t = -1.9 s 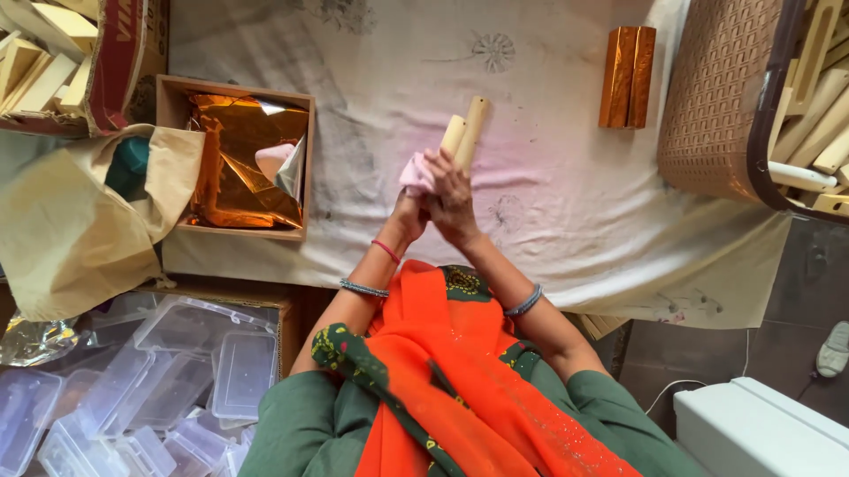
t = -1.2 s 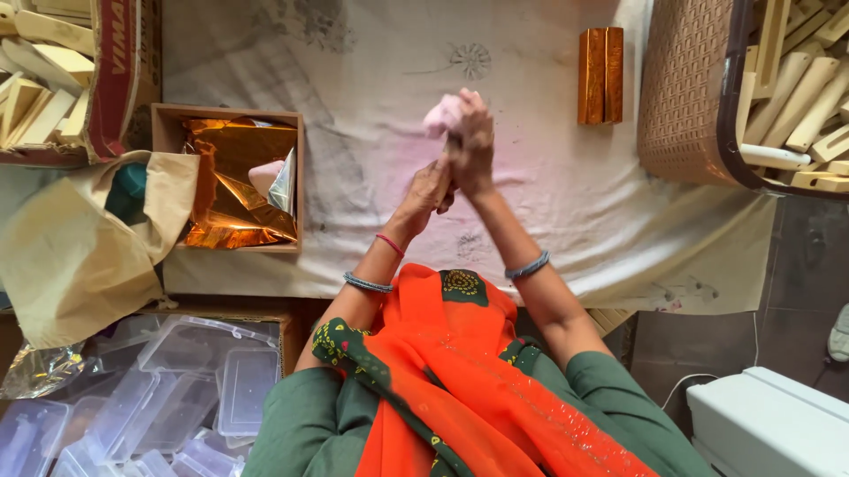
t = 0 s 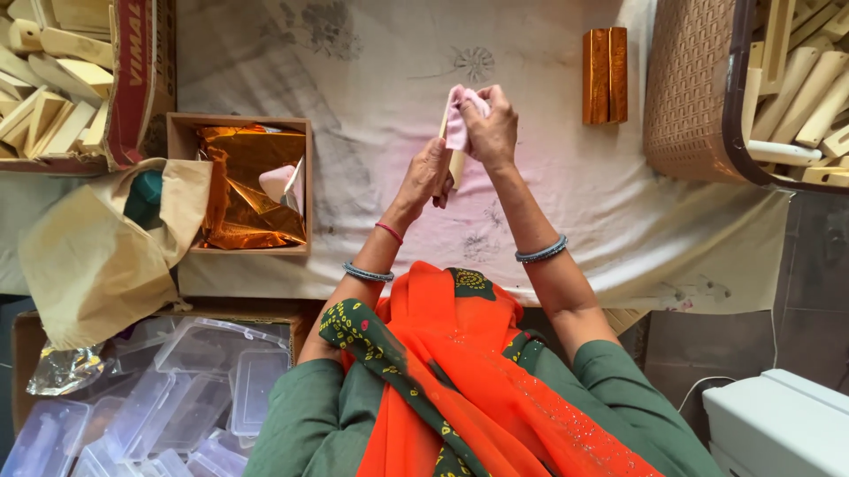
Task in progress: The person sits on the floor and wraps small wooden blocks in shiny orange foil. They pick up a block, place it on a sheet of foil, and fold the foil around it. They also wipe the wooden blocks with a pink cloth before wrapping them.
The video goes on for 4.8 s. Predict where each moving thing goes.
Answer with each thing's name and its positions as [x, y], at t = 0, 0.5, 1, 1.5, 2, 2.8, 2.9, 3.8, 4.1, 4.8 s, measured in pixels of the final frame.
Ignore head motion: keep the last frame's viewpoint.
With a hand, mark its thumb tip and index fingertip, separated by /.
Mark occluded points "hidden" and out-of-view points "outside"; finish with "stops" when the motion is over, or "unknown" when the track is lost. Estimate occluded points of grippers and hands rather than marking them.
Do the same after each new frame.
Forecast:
pink cloth: [460, 117] [449, 164] [433, 193] [439, 162] [466, 121] [435, 166] [427, 202] [448, 192] [429, 172] [430, 167]
slotted wooden block: [444, 135] [439, 123] [437, 129] [441, 133] [441, 162] [446, 140] [441, 140] [425, 132] [441, 127] [435, 155]
left hand: [439, 140]/[455, 154] [418, 136]/[439, 158] [421, 137]/[437, 147] [404, 133]/[445, 133] [408, 140]/[454, 153] [414, 137]/[456, 151] [405, 134]/[446, 139] [396, 132]/[428, 142] [427, 135]/[443, 137] [428, 156]/[444, 163]
right hand: [463, 95]/[477, 97] [441, 143]/[443, 144] [424, 177]/[432, 171] [433, 172]/[433, 149] [461, 144]/[453, 136] [442, 179]/[434, 175] [445, 208]/[428, 202] [470, 198]/[450, 179] [435, 187]/[433, 176] [431, 184]/[430, 160]

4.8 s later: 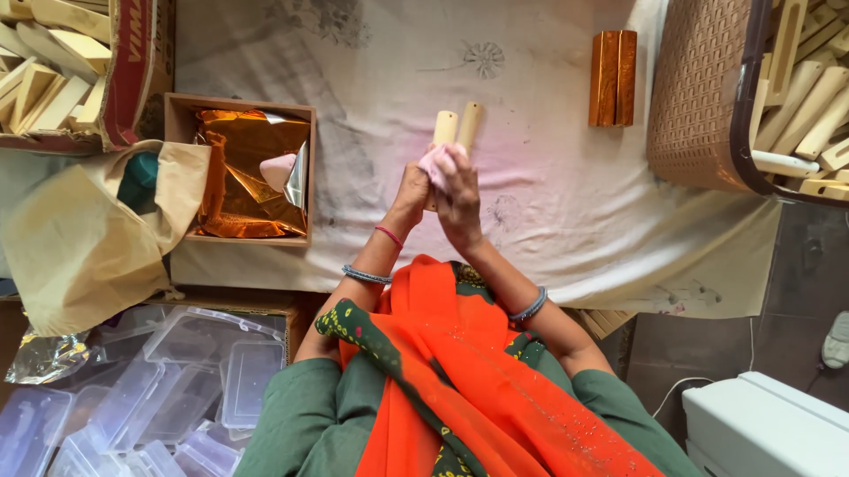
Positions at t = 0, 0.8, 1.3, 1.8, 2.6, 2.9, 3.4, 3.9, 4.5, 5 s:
pink cloth: [436, 164] [489, 204] [491, 211] [487, 213] [488, 204] [497, 146] [492, 151] [503, 149] [481, 146] [461, 184]
slotted wooden block: [440, 152] [395, 142] stops
slotted wooden block: [467, 135] [467, 135] [476, 126] [471, 141] [471, 153] [496, 169] [518, 161] [525, 166] [495, 169] [471, 166]
left hand: [433, 153]/[448, 160] [476, 175]/[451, 140] [458, 172]/[445, 135] [444, 175]/[439, 133] [437, 166]/[443, 151] [452, 177]/[465, 156] [452, 156]/[469, 150] [455, 156]/[474, 157] [441, 157]/[464, 165] [436, 158]/[447, 178]
right hand: [437, 182]/[438, 158] [508, 193]/[505, 185] [508, 199]/[506, 188] [503, 203]/[501, 191] [498, 193]/[498, 184] [504, 155]/[499, 137] [488, 151]/[494, 144] [502, 150]/[504, 137] [483, 165]/[477, 145] [467, 188]/[464, 168]

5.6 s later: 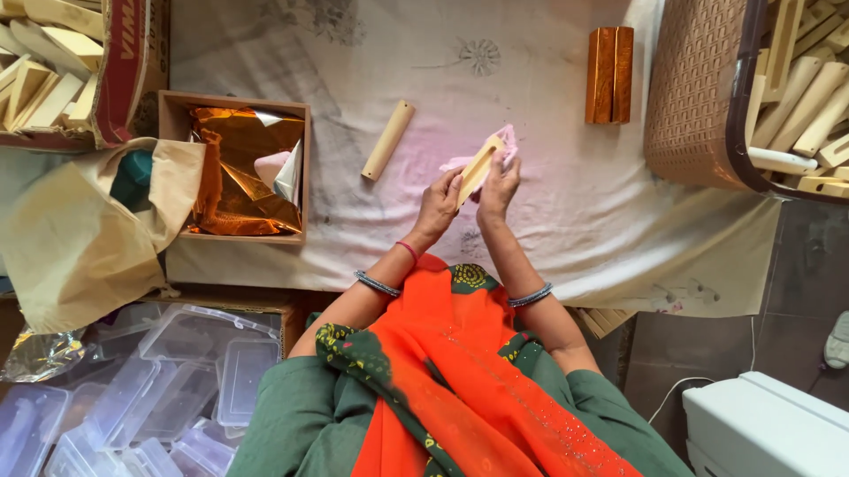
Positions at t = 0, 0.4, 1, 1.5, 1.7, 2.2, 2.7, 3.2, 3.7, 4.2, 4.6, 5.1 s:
pink cloth: [494, 150] [463, 205] [592, 171] stops
slotted wooden block: [387, 139] [387, 139] [387, 139] [390, 140] [397, 141] [424, 167] [419, 153] [414, 152] [431, 161] [428, 161] [421, 160] hidden
slotted wooden block: [475, 171] [452, 160] [491, 184] [501, 172] [495, 182] [454, 165] [437, 146] [432, 149] stops
left hand: [461, 177]/[466, 167] [440, 167]/[444, 154] [477, 187]/[473, 194] [389, 168]/[379, 132] [398, 166]/[386, 141] [414, 156]/[416, 150] [383, 143]/[397, 140] [389, 146]/[401, 143] [389, 144]/[400, 141] [390, 146]/[401, 141] [391, 147]/[402, 143] [400, 152]/[403, 140]
right hand: [500, 151]/[498, 150] [457, 210]/[461, 198] [487, 177]/[482, 167] [502, 195]/[508, 163] [498, 201]/[503, 175] [464, 186]/[465, 158] [448, 163]/[446, 137] [437, 165]/[436, 138] [473, 147]/[479, 129] [441, 182]/[448, 142] [444, 174]/[434, 140] [444, 169]/[438, 138]

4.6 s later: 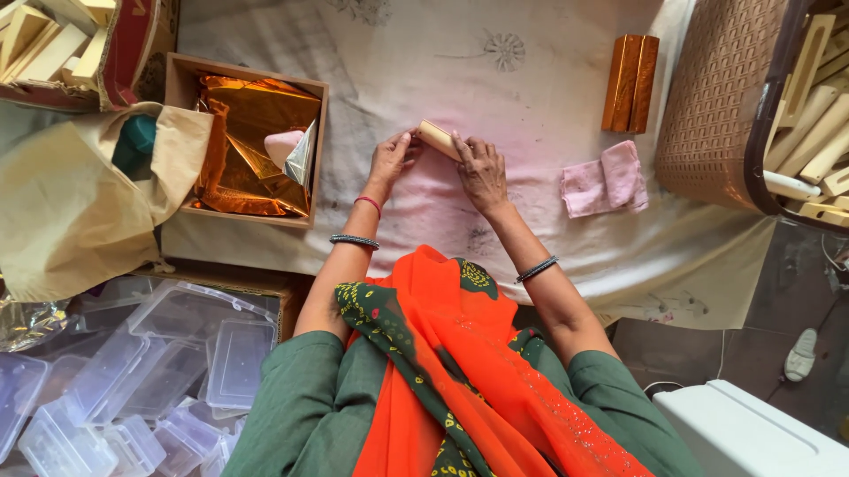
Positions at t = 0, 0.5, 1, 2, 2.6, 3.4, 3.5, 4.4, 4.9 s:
slotted wooden block: [451, 146] [450, 145] [512, 121] [540, 120] [538, 120] [505, 109] stops
pale pink stone: [283, 147] [283, 147] [283, 147] [283, 147] [283, 147] [283, 147] [283, 147] [283, 147] [256, 131]
left hand: [408, 133]/[418, 129] [415, 138]/[419, 126] [413, 140]/[421, 132] [415, 140]/[423, 133] [415, 140]/[423, 131] [276, 156]/[273, 147] [237, 152]/[233, 148] [274, 154]/[262, 161] [235, 141]/[216, 129]
right hand: [460, 166]/[454, 131] [460, 161]/[459, 129] [511, 140]/[531, 114] [537, 139]/[554, 123] [532, 146]/[562, 118] [448, 172]/[452, 148] [444, 170]/[449, 147] [293, 159]/[293, 140] [288, 155]/[281, 125]

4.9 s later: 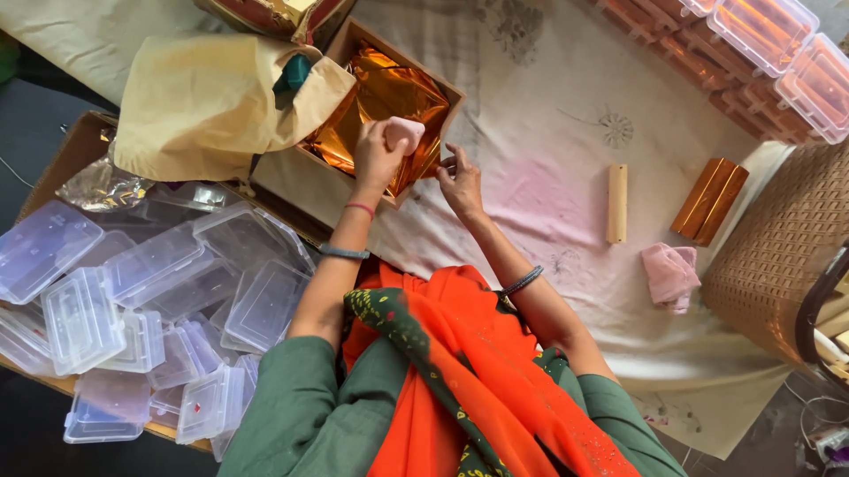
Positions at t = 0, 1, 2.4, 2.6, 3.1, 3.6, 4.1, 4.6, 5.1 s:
left hand: [406, 139]/[393, 122] [370, 144]/[350, 124] [373, 120]/[357, 99] [381, 111]/[365, 89] [371, 115]/[372, 112] [382, 111]/[376, 103] [426, 88]/[405, 88] [425, 86]/[419, 92] [419, 84]/[417, 98]
right hand: [441, 169]/[447, 142] [393, 158]/[393, 111] [395, 156]/[403, 109] [395, 156]/[403, 108] [398, 153]/[402, 110] [392, 148]/[402, 106] [398, 154]/[411, 125] [407, 150]/[411, 123] [398, 160]/[412, 116]

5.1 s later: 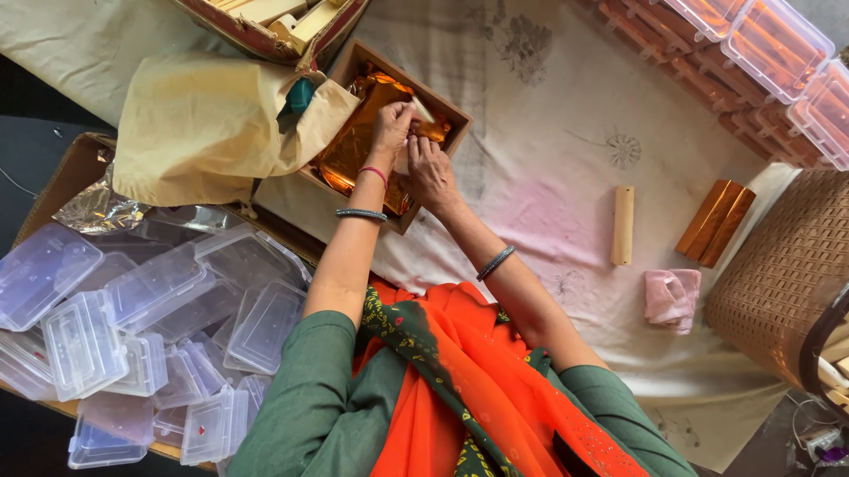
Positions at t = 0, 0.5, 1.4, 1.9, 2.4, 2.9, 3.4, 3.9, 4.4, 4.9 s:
pale pink stone: hidden hidden hidden hidden [398, 166] [423, 122] [423, 122] [423, 120] [402, 132] [402, 132]
shiny orange foil sheet: [371, 133] [373, 133] [372, 133] [371, 134] [382, 142] [389, 152] [388, 153] [384, 147] [375, 158] [486, 196]
left hand: [418, 104]/[417, 117] [430, 98]/[423, 109] [418, 107]/[423, 110] [419, 112]/[419, 112] [402, 106]/[402, 115] [395, 115]/[398, 119] [391, 118]/[395, 119] [371, 141]/[370, 147] [360, 154]/[364, 160] [483, 192]/[490, 189]
right hand: [397, 181]/[411, 138] [399, 180]/[412, 146] [396, 181]/[410, 144] [394, 181]/[409, 141] [395, 185]/[406, 144] [408, 128]/[433, 117] [406, 128]/[431, 119] [411, 120]/[432, 123] [404, 171]/[412, 139] [518, 203]/[514, 188]

